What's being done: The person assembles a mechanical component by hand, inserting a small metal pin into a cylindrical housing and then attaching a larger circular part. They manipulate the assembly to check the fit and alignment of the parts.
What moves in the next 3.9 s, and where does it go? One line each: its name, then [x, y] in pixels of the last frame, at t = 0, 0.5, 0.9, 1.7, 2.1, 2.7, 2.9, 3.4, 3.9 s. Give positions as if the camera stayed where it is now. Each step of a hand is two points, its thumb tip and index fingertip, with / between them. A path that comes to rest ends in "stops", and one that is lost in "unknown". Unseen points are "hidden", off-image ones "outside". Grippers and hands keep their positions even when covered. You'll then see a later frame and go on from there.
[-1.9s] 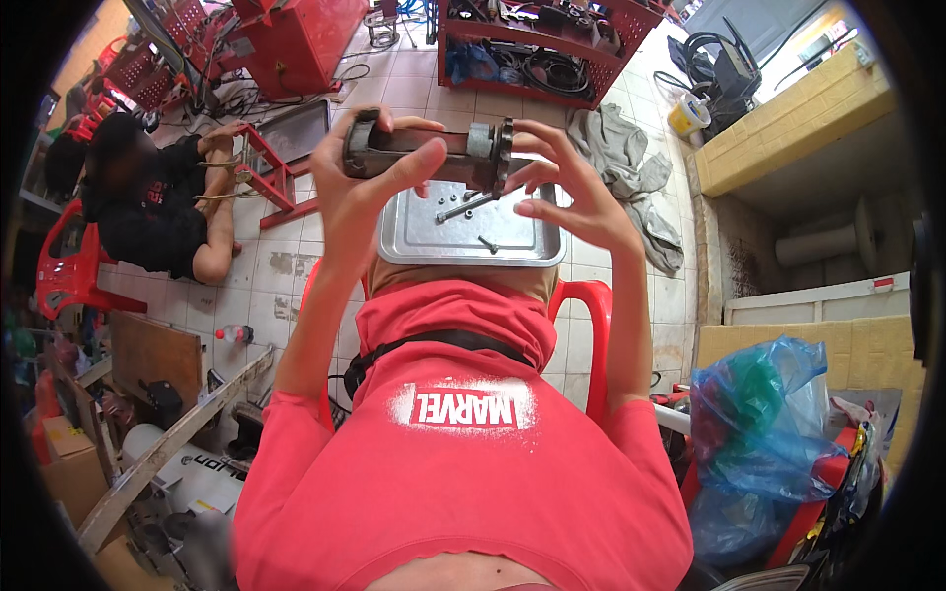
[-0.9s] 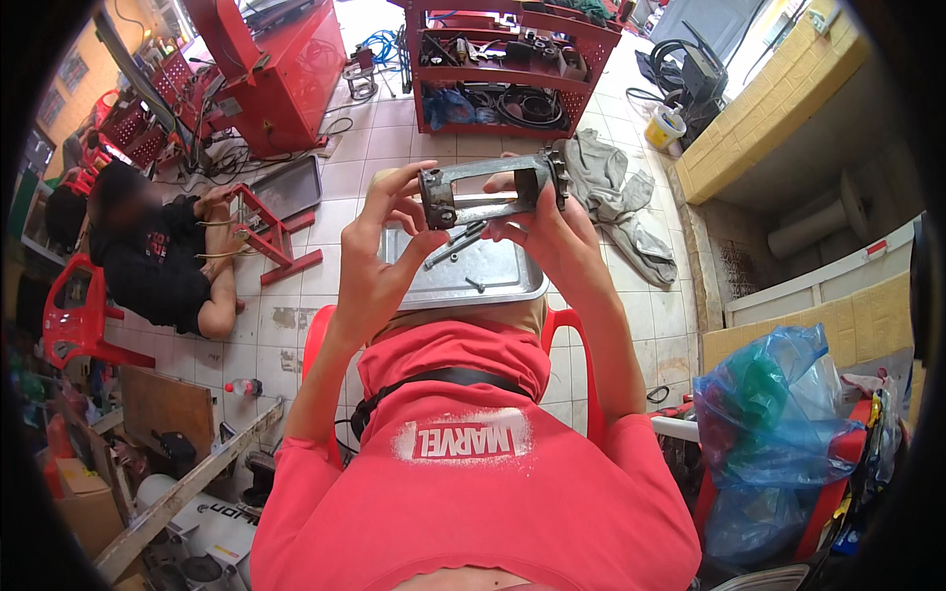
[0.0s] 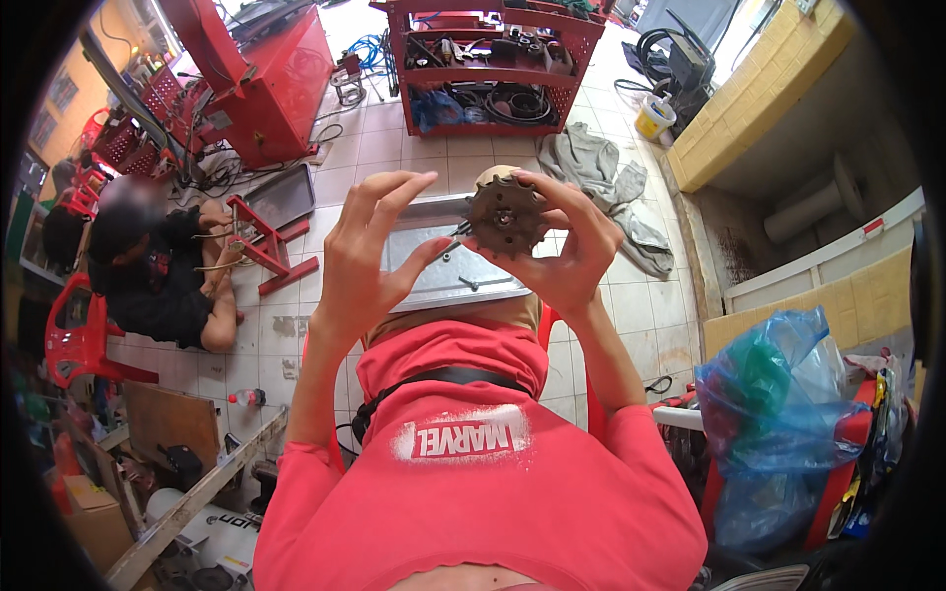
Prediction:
cylindrical metal housing with toothed wheel: [506, 216] [467, 233] [458, 235] [424, 241] [468, 208] [505, 245] [487, 247] [464, 239] [468, 223]
left hand: [440, 241]/[429, 171] [469, 275]/[441, 199] [459, 267]/[433, 200] [428, 290]/[356, 204] [431, 288]/[371, 197] [457, 295]/[453, 220] [452, 284]/[451, 218] [431, 277]/[427, 207] [432, 273]/[425, 206]
right hand: [476, 244]/[520, 173] [460, 258]/[473, 193] [461, 259]/[463, 196] [459, 270]/[444, 191] [524, 222]/[503, 161] [508, 282]/[535, 183] [484, 287]/[499, 195] [468, 281]/[473, 188] [473, 243]/[480, 177]

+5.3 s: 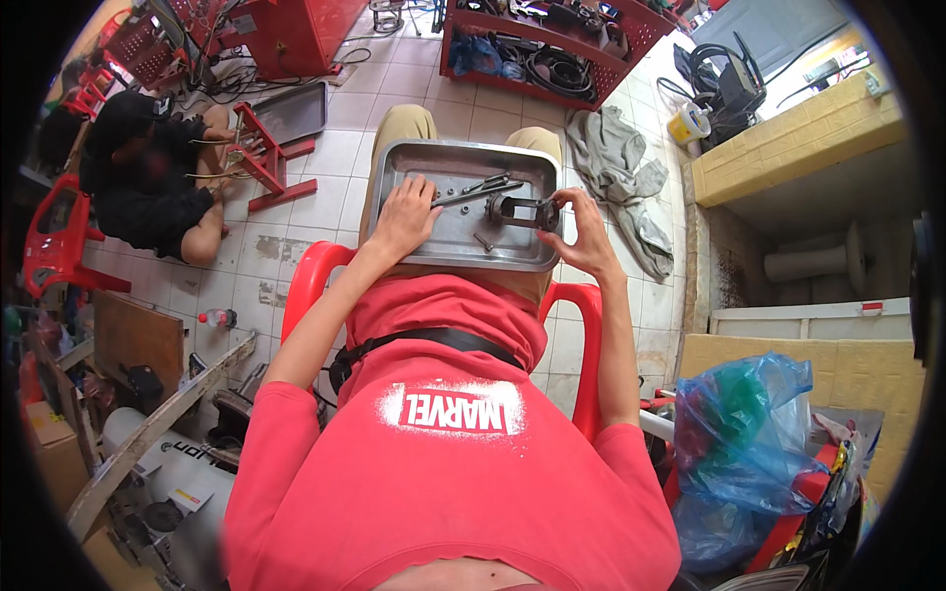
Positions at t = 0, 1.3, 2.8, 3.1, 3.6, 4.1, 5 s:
long thin metal bolt: [476, 195] [453, 183] [456, 206] [456, 206] [456, 206] hidden hidden
short metal pin: [489, 182] [489, 182] [475, 191] [482, 170] [515, 185] [508, 211] [507, 215]
small metal nut: hidden hidden hidden [448, 180] [497, 190] [495, 210] [496, 214]
left hand: [438, 208]/[431, 195] [407, 167]/[407, 169] [437, 197]/[433, 190] [452, 188]/[446, 180] [494, 199]/[493, 180] [492, 216]/[496, 196] [497, 221]/[492, 202]
right hand: [543, 234]/[554, 194] [558, 197]/[564, 179] [484, 185]/[482, 180] [487, 172]/[495, 169] [538, 184]/[546, 176] [500, 212]/[508, 202] [503, 222]/[516, 202]

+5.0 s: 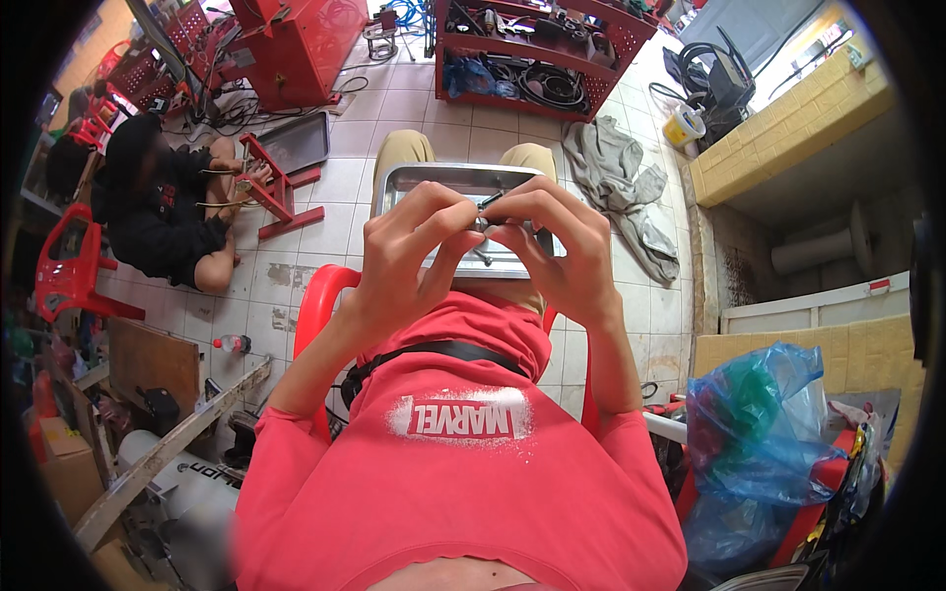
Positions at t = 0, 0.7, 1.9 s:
short metal pin: [486, 225] [488, 217] [495, 195]
small metal nut: [479, 225] [479, 218] [472, 196]
left hand: [480, 231]/[473, 214] [480, 226]/[481, 205] [470, 208]/[466, 196]
right hand: [486, 232]/[494, 212] [497, 221]/[505, 207] [506, 217]/[511, 175]

